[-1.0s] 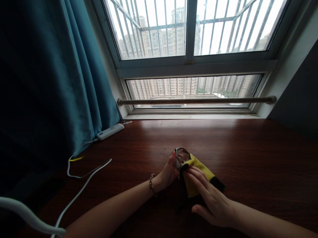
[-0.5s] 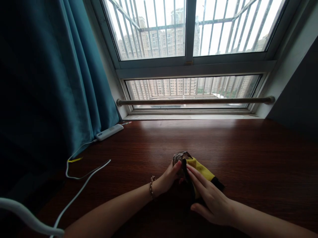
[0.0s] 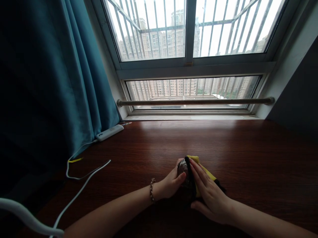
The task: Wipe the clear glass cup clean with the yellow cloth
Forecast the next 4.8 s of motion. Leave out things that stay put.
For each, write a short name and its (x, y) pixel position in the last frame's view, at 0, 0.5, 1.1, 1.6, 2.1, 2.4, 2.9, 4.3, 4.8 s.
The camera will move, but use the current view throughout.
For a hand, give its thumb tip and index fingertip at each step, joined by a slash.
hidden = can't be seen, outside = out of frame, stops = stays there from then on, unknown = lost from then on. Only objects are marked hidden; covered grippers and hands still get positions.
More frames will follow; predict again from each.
clear glass cup: (183, 170) (183, 168) (181, 164) (177, 161) (184, 168) (185, 169) (180, 167) (172, 155) (173, 156)
yellow cloth with black edging: (201, 174) (200, 173) (201, 172) (196, 170) (201, 173) (202, 175) (195, 177) (201, 169) (252, 151)
left hand: (185, 173)/(191, 162) (191, 180)/(182, 156) (190, 177)/(178, 153) (175, 159)/(180, 156) (189, 176)/(186, 161) (188, 178)/(187, 162) (179, 163)/(184, 162) (163, 146)/(174, 151) (165, 148)/(175, 152)
right hand: (191, 203)/(190, 169) (194, 187)/(194, 161) (195, 200)/(192, 169) (192, 190)/(188, 167) (197, 192)/(188, 180) (195, 196)/(188, 174) (195, 180)/(191, 178) (195, 196)/(183, 172) (236, 155)/(228, 146)

